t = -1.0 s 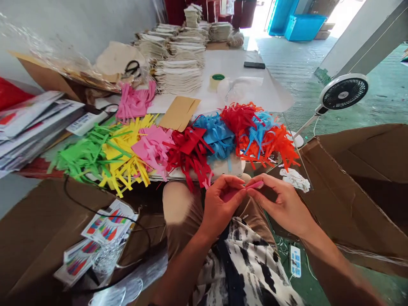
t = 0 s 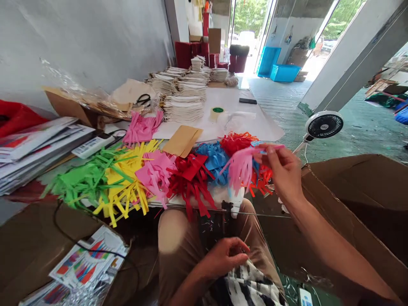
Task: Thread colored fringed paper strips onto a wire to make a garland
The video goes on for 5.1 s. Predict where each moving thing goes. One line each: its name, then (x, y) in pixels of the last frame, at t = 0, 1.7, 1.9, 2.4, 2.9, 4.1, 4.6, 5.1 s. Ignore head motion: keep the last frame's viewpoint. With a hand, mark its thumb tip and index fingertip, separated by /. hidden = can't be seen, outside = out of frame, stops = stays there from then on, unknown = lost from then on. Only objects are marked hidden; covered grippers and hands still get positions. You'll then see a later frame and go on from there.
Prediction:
pink fringed paper tassel: (245, 163) (221, 149) stops
pink fringed paper sheet: hidden hidden (157, 172) (156, 173) (157, 177) (153, 174) (151, 151) (211, 151)
left hand: (251, 260)/(250, 255) (194, 219)/(190, 235) (188, 220)/(183, 239) unknown
right hand: (268, 147)/(259, 148) (146, 178)/(154, 180) (157, 163)/(156, 160) (156, 162)/(160, 163) (159, 166)/(157, 165) (150, 158)/(155, 160) (157, 125)/(166, 126) (247, 149)/(253, 147)

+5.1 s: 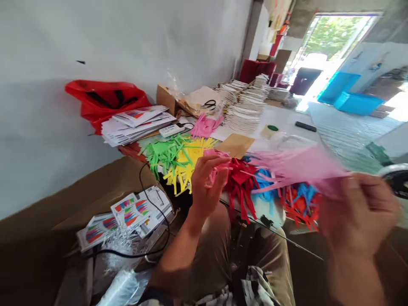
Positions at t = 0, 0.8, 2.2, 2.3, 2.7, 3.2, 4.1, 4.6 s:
pink fringed paper sheet: (300, 167) outside (284, 225) (283, 221) (281, 219) (279, 220) (282, 219) (287, 221)
left hand: (226, 169)/(229, 161) outside (270, 228)/(279, 227) (271, 225)/(274, 222) (271, 214)/(267, 215) (269, 211)/(262, 215) (291, 241)/(292, 229) (282, 237)/(288, 233)
right hand: (347, 179)/(349, 179) outside/(330, 289) (308, 245)/(296, 234) (306, 239)/(298, 236) (300, 224)/(298, 230) (295, 221)/(297, 230) (297, 221)/(300, 225) (301, 248)/(290, 231)

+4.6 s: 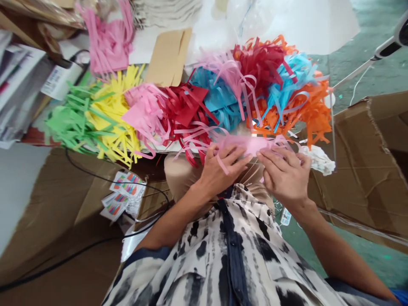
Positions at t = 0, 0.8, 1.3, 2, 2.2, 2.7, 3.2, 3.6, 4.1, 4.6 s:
pink fringed paper sheet: (251, 146) (253, 155) (248, 152) (247, 149) (247, 149) (246, 147) (246, 146) (258, 148) (255, 155) (249, 154)
left hand: (243, 165)/(252, 158) (244, 165)/(248, 161) (233, 149)/(229, 153) (234, 146)/(228, 148) (232, 145)/(228, 146) (230, 141)/(226, 144) (230, 142)/(231, 135) (254, 166)/(257, 149) (245, 175)/(254, 161) (240, 167)/(245, 159)
right hand: (265, 166)/(254, 155) (267, 164)/(263, 159) (267, 152)/(271, 155) (265, 148)/(270, 152) (264, 146)/(267, 151) (264, 147)/(265, 151) (265, 145)/(264, 149) (279, 145)/(279, 142) (264, 172)/(256, 162) (258, 165)/(255, 157)

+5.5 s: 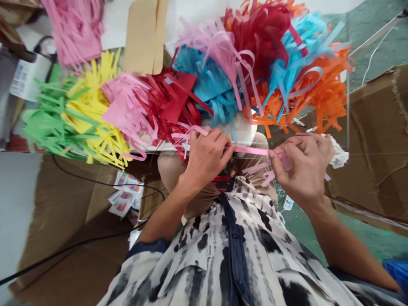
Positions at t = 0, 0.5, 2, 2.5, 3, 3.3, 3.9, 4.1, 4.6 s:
pink fringed paper sheet: (250, 150) (251, 150) (248, 149) (250, 150) (249, 149) (249, 149) (250, 154) (247, 156) (254, 163)
left hand: (233, 145)/(227, 148) (241, 149)/(249, 148) (245, 144)/(242, 148) (241, 147)/(234, 147) (238, 144)/(231, 146) (229, 142)/(232, 141) (242, 163)/(253, 158) (241, 160)/(245, 156) (256, 167)/(260, 159)
right hand: (272, 153)/(276, 156) (263, 155)/(254, 151) (255, 152)/(250, 151) (267, 153)/(267, 153) (265, 152)/(268, 153) (271, 151)/(270, 151) (253, 161)/(250, 157) (252, 158)/(253, 162) (268, 163)/(261, 163)

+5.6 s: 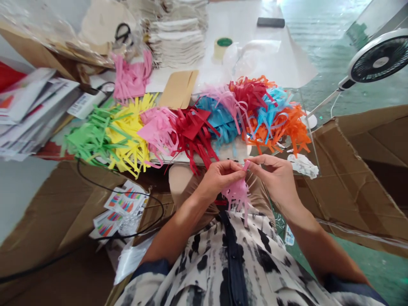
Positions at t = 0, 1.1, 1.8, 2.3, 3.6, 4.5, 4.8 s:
pink fringed paper sheet: (238, 187) (233, 187) (205, 166) (200, 164) (218, 160) (225, 169) (225, 168)
left hand: (250, 174)/(244, 176) (251, 174)/(248, 173) (212, 152)/(217, 152) (210, 150)/(214, 150) (228, 158)/(226, 160) (240, 168)/(231, 154) (242, 166)/(235, 158)
right hand: (246, 164)/(245, 163) (248, 165)/(248, 168) (213, 72)/(215, 75) (208, 89)/(211, 86) (232, 152)/(231, 149) (241, 156)/(244, 157) (238, 161)/(241, 160)

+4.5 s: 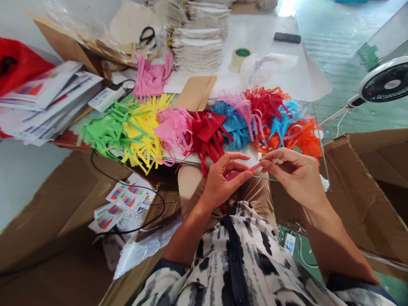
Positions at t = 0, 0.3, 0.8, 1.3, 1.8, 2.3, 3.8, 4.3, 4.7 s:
pink fringed paper sheet: (240, 173) (239, 173) (240, 180) (254, 100) (241, 107) (241, 107) (241, 107) hidden hidden
left hand: (257, 174)/(248, 160) (259, 172)/(250, 163) (252, 170)/(251, 179) (236, 167)/(238, 170) (179, 155)/(186, 158) (133, 158)/(142, 158) (122, 140)/(123, 128) (146, 135)/(138, 133) (114, 141)/(119, 135)
right hand: (259, 163)/(260, 164) (255, 168)/(257, 166) (259, 163)/(255, 162) (275, 83)/(267, 74) (245, 134)/(229, 129) (120, 178)/(124, 181) (117, 116)/(117, 117) unknown

